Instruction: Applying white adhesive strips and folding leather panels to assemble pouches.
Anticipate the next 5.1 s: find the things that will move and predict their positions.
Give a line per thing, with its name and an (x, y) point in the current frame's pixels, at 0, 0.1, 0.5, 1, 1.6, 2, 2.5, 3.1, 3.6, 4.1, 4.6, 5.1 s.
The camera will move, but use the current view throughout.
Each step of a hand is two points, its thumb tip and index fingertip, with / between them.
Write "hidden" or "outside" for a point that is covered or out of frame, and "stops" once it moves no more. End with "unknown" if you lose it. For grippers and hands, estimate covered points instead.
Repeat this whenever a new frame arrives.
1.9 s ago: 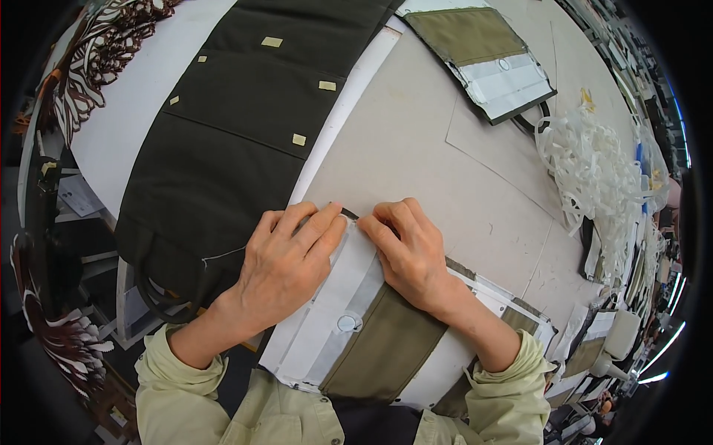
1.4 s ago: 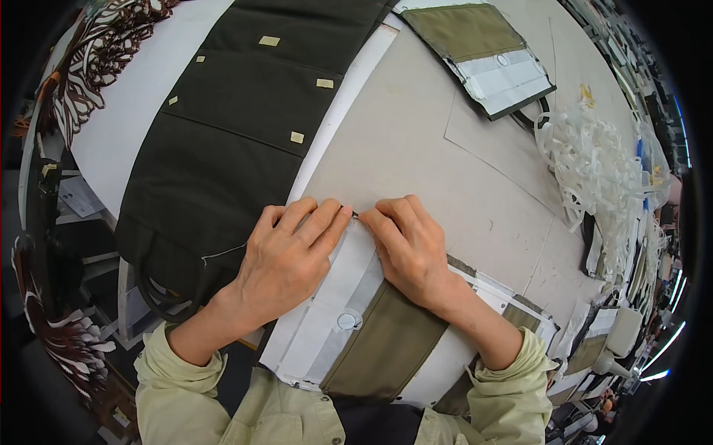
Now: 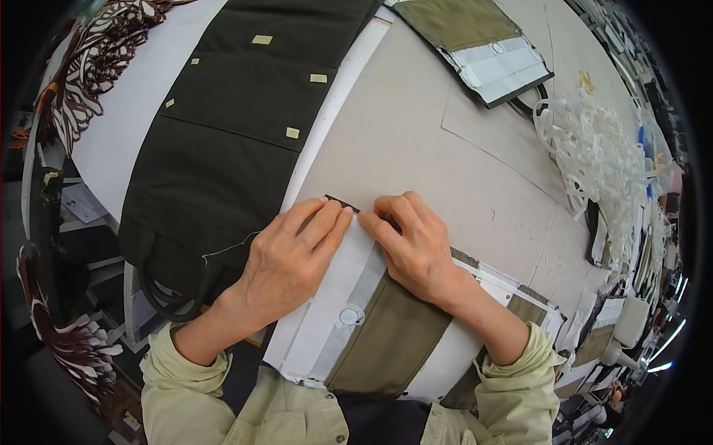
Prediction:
left hand: (313, 243)/(343, 211) (313, 242)/(343, 210) (323, 240)/(342, 211) (322, 243)/(343, 213) (315, 241)/(346, 215) (328, 249)/(354, 217) (333, 250)/(356, 216) (335, 251)/(360, 221) (333, 252)/(350, 225) (333, 249)/(352, 222) (332, 243)/(343, 224) (333, 243)/(345, 226)

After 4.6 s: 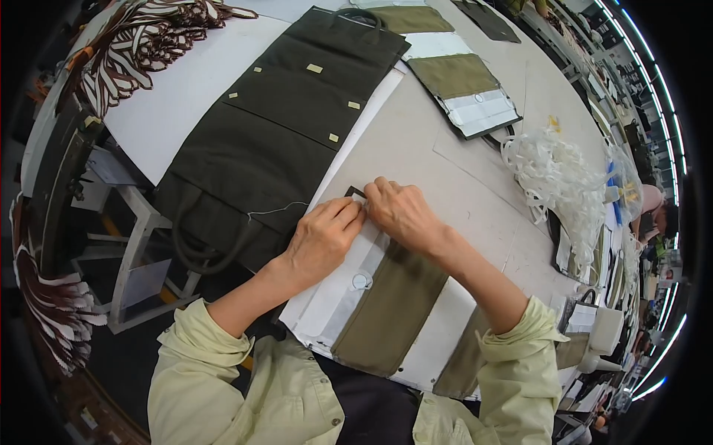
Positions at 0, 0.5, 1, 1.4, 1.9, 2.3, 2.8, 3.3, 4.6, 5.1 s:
olive and white striped bag panel with dark edging: (442, 315) (443, 318) (442, 316) (439, 313) (440, 306) (438, 309) (444, 309) (446, 302) stops
left hand: (349, 225)/(359, 211) (349, 225)/(360, 212) (347, 225)/(359, 211) (345, 223)/(362, 203) (361, 198)/(359, 193) (351, 198)/(357, 194) (340, 200)/(350, 195) (333, 208)/(349, 197) (330, 225)/(352, 203) (337, 223)/(358, 197)
right hand: (377, 203)/(375, 200) (377, 202)/(374, 195) (371, 199)/(375, 194) (375, 204)/(376, 194) (378, 208)/(376, 201) (377, 207)/(377, 198) (379, 221)/(375, 208) (379, 226)/(370, 206) stops

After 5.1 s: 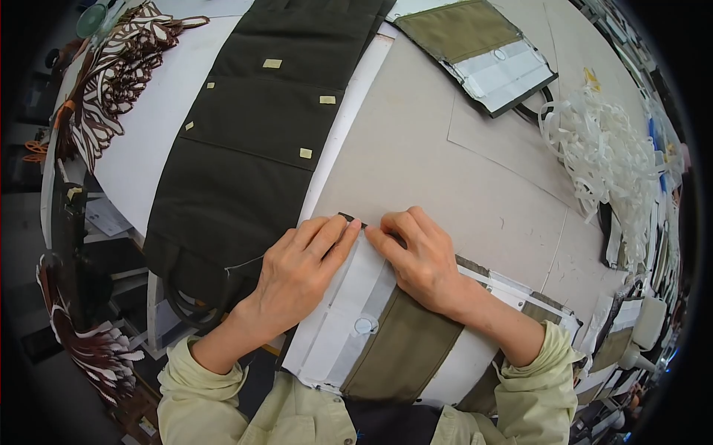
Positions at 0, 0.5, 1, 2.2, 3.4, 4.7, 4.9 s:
left hand: (332, 255)/(351, 223) (337, 258)/(356, 224) (337, 256)/(360, 222) (353, 265)/(377, 229) (364, 269)/(406, 240) (384, 284)/(416, 246) (394, 287)/(426, 250)
right hand: (388, 250)/(377, 230) (390, 251)/(377, 231) (407, 247)/(389, 233) (409, 249)/(397, 237) (433, 259)/(423, 249) (463, 275)/(450, 264) (466, 280)/(456, 267)

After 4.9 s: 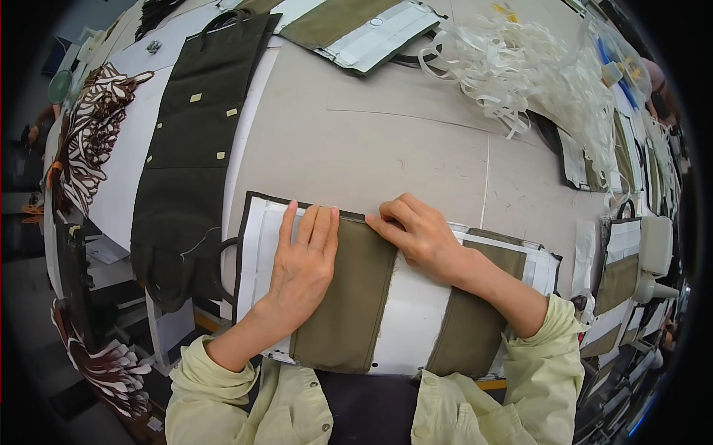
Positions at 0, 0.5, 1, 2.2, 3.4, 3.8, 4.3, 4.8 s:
left hand: (319, 250)/(336, 210) (335, 253)/(358, 213) (353, 256)/(371, 218) (356, 260)/(375, 221) (373, 254)/(396, 221) (383, 258)/(402, 223) (392, 259)/(420, 226) (401, 260)/(435, 225)
right hand: (394, 233)/(369, 219) (403, 238)/(393, 223) (415, 229)/(405, 225) (414, 238)/(406, 225) (422, 238)/(415, 227) (427, 240)/(424, 230) (447, 241)/(446, 233) (462, 242)/(459, 234)

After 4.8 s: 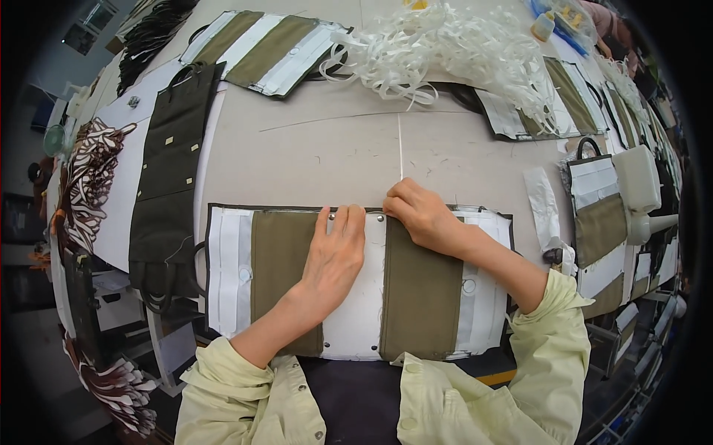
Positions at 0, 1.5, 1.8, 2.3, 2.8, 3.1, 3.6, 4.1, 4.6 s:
left hand: (340, 243)/(361, 205) (367, 250)/(392, 217) (366, 252)/(394, 219) (378, 251)/(402, 217) (397, 251)/(419, 216) (414, 250)/(433, 219) (433, 246)/(458, 219) (441, 246)/(469, 221) (448, 250)/(474, 223)
right hand: (399, 219)/(390, 210) (430, 238)/(417, 214) (431, 241)/(416, 220) (444, 236)/(435, 219) (466, 239)/(456, 222) (479, 236)/(471, 221) (489, 234)/(485, 222) (490, 238)/(490, 230) (494, 236)/(496, 227)

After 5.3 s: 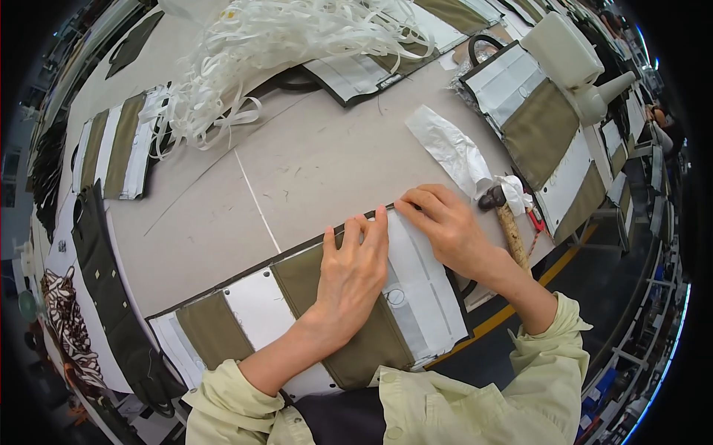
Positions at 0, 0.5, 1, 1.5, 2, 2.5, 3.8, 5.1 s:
olive and white striped bag panel with dark edging: (274, 340) (272, 339) (272, 339) (271, 340) (271, 340) (279, 343) (271, 346) (228, 363)
left hand: (361, 255)/(377, 213) (359, 257)/(378, 214) (357, 257)/(370, 215) (360, 256)/(370, 218) (360, 256)/(371, 217) (348, 269)/(359, 229) (180, 337)/(168, 320) (160, 317)/(155, 303)
right hand: (422, 223)/(406, 203) (413, 235)/(402, 211) (411, 237)/(398, 209) (401, 242)/(390, 213) (418, 236)/(404, 210) (394, 237)/(379, 213) (261, 298)/(228, 285) (162, 312)/(168, 308)

